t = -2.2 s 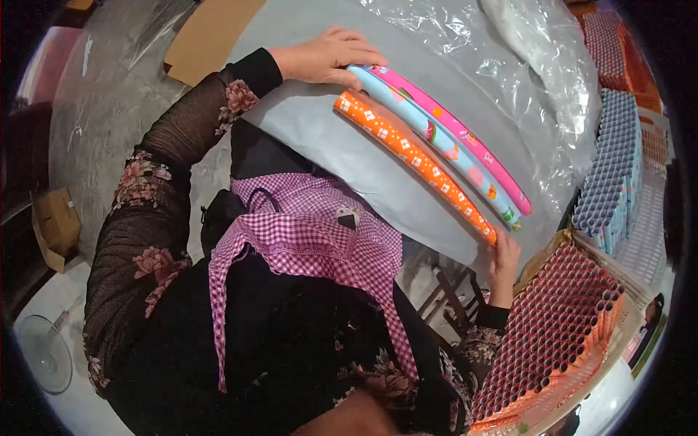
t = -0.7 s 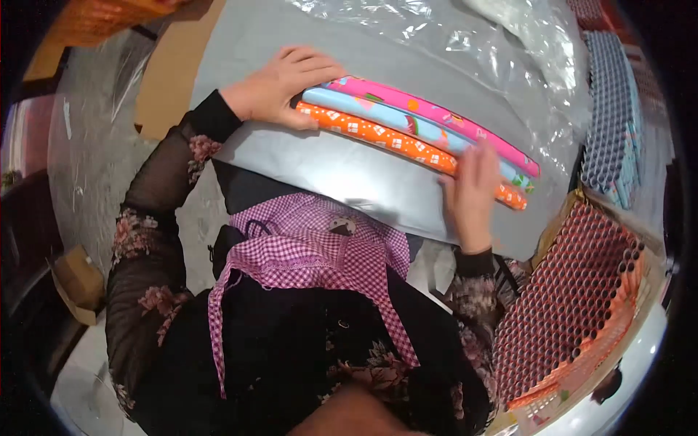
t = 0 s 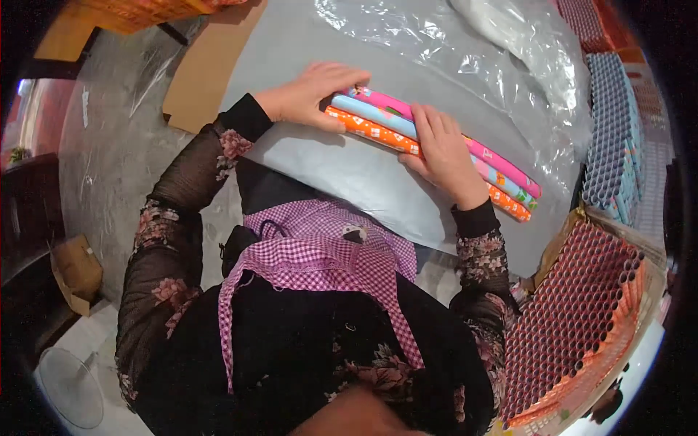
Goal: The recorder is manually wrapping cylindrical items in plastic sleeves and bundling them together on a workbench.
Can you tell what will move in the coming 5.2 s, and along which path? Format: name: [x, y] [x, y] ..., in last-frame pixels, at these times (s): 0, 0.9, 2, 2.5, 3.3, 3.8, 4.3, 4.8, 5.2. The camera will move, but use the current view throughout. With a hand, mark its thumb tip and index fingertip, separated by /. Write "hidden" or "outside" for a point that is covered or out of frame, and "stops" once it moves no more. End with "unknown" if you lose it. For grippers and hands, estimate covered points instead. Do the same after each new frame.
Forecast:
bundle of three wrapping paper rolls (orange, blue, pink): [438, 142] [463, 164] [457, 157] [450, 154] [449, 152] [444, 149] [453, 157] stops
clear plastic sleeve: [431, 54] [468, 67] [339, 59] [304, 68] [316, 67] [87, 65] [161, 127] [295, 66] [300, 72]
left hand: [335, 121]/[363, 74] [443, 88]/[453, 66] [264, 78]/[264, 72] [210, 14]/[206, 14] [206, 21]/[202, 25] unknown
right hand: [406, 158]/[416, 106] [408, 157]/[426, 116] [410, 163]/[425, 111] [416, 162]/[430, 110] [416, 162]/[427, 111] [405, 160]/[415, 114] [413, 153]/[421, 111] [414, 159]/[419, 109] [413, 156]/[415, 108]

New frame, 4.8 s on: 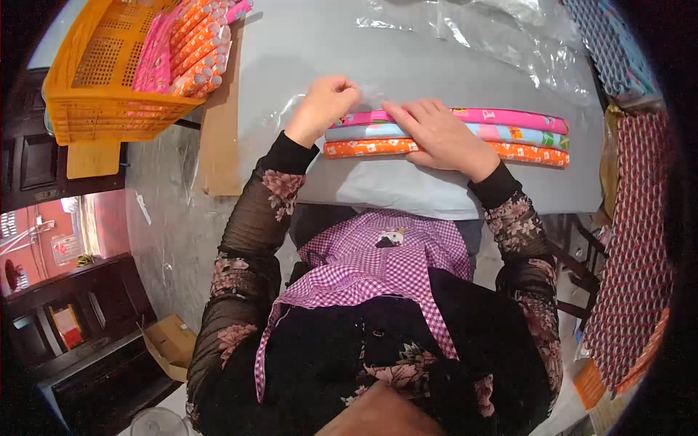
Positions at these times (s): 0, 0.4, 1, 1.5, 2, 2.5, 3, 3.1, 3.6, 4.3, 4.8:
bundle of three wrapping paper rolls (orange, blue, pink): [449, 132] [451, 128] [449, 128] [455, 122] [457, 120] [458, 120] [459, 121] [455, 118] stops
clear plastic sleeve: [273, 125] [276, 129] [257, 147] [238, 132] [284, 140] [286, 141] [209, 135] [161, 141] [188, 160] [244, 122] [241, 123]
left hand: [359, 92]/[357, 98] [373, 106]/[370, 108] [319, 72]/[320, 74] [276, 70]/[279, 70] [352, 98]/[352, 93] [357, 96]/[354, 92] [122, 81]/[123, 81] [53, 107]/[54, 101] [252, 74]/[247, 64] [331, 114]/[335, 102] [340, 119]/[343, 103]
right hand: [416, 149]/[389, 103] [413, 147]/[385, 105] [415, 145]/[388, 105] [422, 136]/[403, 96] [419, 147]/[405, 96] [394, 139]/[380, 96] [393, 135]/[381, 98] [389, 137]/[376, 98] [391, 138]/[376, 99] [400, 132]/[384, 94] [398, 127]/[383, 92]

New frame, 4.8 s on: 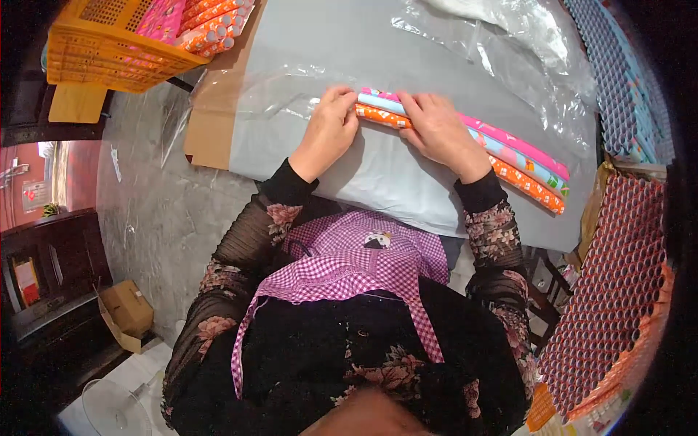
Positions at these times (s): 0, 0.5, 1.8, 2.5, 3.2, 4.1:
bundle of three wrapping paper rolls (orange, blue, pink): [467, 133] [463, 134] [464, 136] [417, 124] [401, 122] [354, 107]
clear plastic sleeve: [251, 89] [254, 79] [254, 74] [252, 83] [268, 89] [282, 97]
left hand: [353, 110]/[360, 95] [360, 103]/[362, 92] [368, 130]/[377, 83] [369, 138]/[381, 93] [390, 154]/[399, 107] [405, 164]/[415, 118]
right hand: [407, 132]/[402, 95] [395, 127]/[391, 89] [382, 127]/[390, 74] [512, 201]/[525, 157] [478, 184]/[490, 141] [450, 184]/[461, 127]

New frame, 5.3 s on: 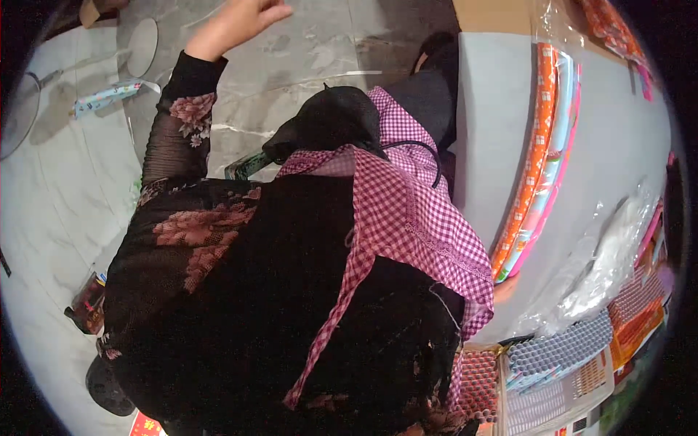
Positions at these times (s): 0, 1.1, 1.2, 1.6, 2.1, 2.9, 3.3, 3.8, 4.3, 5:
bundle of three wrapping paper rolls (orange, blue, pink): [552, 169] [555, 165] [555, 160] [534, 162] [528, 185] [531, 182] [529, 178] [527, 173] [528, 183] [528, 163]
clear plastic sleeve: [563, 98] [563, 105] [564, 103] [545, 105] [546, 138] [549, 142] [548, 140] [542, 144] [538, 165] [533, 149]
left hand: [280, 12]/[274, 5] [308, 121]/[317, 112] [310, 121]/[318, 110] [367, 74]/[353, 58] [494, 243]/[517, 230] [504, 226]/[505, 218] [500, 232]/[502, 225] [490, 259]/[492, 251] [490, 261]/[488, 250] [479, 267]/[483, 257]
right hand: [483, 267]/[518, 271] [497, 271]/[518, 272] [507, 277]/[516, 272] [476, 258]/[513, 265] [473, 255]/[511, 266] [474, 257]/[513, 267] [472, 258]/[511, 267] [471, 263]/[508, 271] [478, 252]/[517, 266] [485, 312]/[494, 271]

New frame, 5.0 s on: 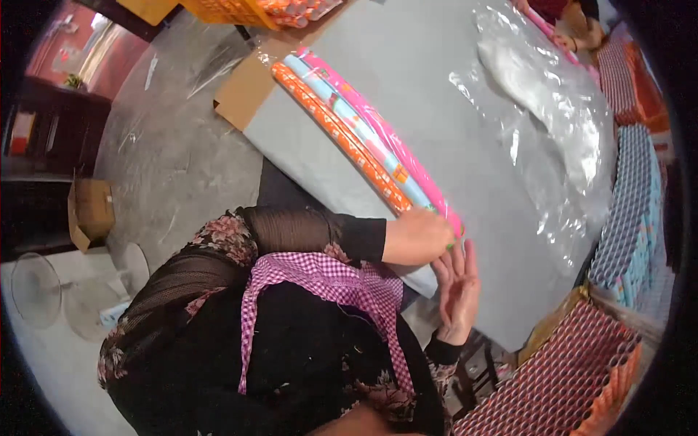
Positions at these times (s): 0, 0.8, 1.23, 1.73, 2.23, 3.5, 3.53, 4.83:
bundle of three wrapping paper rolls (orange, blue, pink): [375, 144] [367, 145] [369, 146] [377, 155] [364, 153] [362, 145] [362, 145] [364, 164]
clear plastic sleeve: [366, 133] [368, 148] [372, 150] [383, 163] [376, 166] [370, 156] [370, 155] [367, 171]
left hand: [440, 249]/[434, 239] [448, 298]/[445, 289] [454, 290]/[452, 282] [392, 174]/[400, 152] [375, 173]/[388, 131] [388, 200]/[398, 152] [389, 201]/[399, 152] [376, 194]/[392, 151]
right hand: [476, 273]/[467, 239] [498, 270]/[466, 235] [490, 267]/[461, 233] [469, 265]/[461, 235] [464, 264]/[468, 243] [443, 273]/[444, 258] [444, 273]/[446, 258] [436, 254]/[432, 247]

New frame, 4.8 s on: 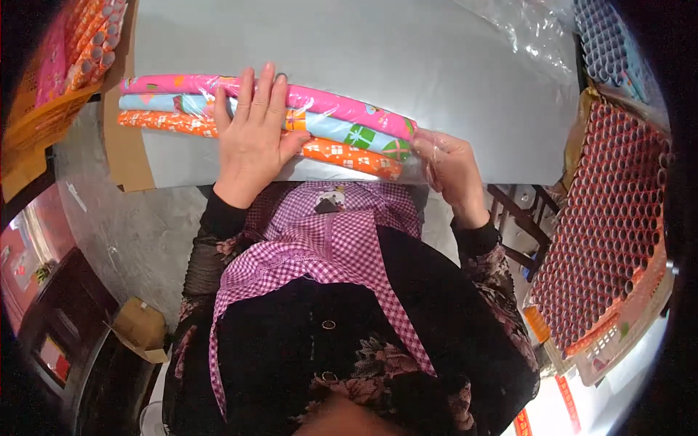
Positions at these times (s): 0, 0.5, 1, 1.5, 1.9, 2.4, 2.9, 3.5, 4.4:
bundle of three wrapping paper rolls (orange, blue, pink): [267, 116] [258, 124] [257, 126] [257, 122] [253, 123] [254, 128] [264, 130] [286, 131] [272, 114]
clear plastic sleeve: [278, 118] [270, 127] [269, 131] [271, 126] [266, 128] [266, 135] [270, 134] [297, 133] [282, 114]
left hand: [307, 131]/[283, 78] [324, 145]/[295, 96] [326, 152]/[299, 100] [327, 155]/[300, 98] [328, 152]/[299, 101] [323, 160]/[293, 112] [321, 169]/[284, 113] [313, 153]/[277, 97] [321, 134]/[300, 86]
right hand: [416, 141]/[407, 135] [425, 153]/[419, 165] [430, 149]/[429, 159] [428, 153]/[434, 164] [436, 155]/[431, 158] [435, 182]/[435, 185] [427, 177]/[429, 175] [416, 162]/[415, 165] [429, 150]/[424, 150]

